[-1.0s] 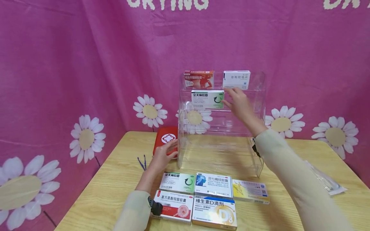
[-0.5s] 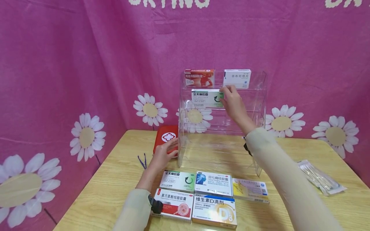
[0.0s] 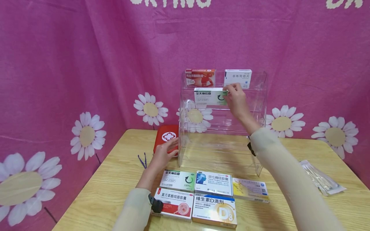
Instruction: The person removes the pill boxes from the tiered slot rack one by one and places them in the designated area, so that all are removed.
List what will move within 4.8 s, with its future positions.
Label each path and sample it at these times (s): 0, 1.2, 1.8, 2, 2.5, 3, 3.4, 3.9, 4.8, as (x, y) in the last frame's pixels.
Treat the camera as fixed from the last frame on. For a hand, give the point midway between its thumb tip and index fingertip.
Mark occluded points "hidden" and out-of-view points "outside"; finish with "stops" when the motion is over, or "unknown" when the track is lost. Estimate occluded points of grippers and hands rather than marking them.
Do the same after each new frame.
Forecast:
green and white pill box: (211, 97) (251, 117) (279, 152) (285, 161) (292, 180) (294, 190) (293, 193) stops
right hand: (224, 94) (269, 117) (297, 153) (301, 160) (309, 176) (306, 182) (302, 184) (302, 185) (277, 121)

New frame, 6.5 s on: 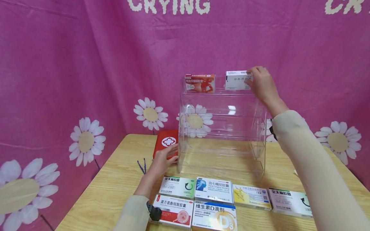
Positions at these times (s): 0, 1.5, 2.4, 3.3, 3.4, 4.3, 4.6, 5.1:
small white pill box: (239, 80) (262, 149) (263, 213) (258, 221) stops
right hand: (247, 79) (273, 147) (271, 203) (262, 209) (262, 209) (254, 154) (240, 125) (221, 85)

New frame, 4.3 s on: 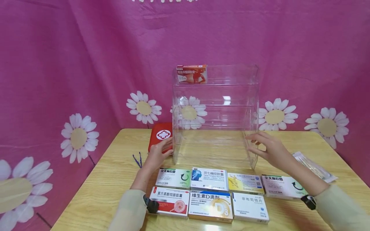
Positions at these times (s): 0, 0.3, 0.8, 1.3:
right hand: (246, 144) (233, 116) (213, 77) (204, 73)

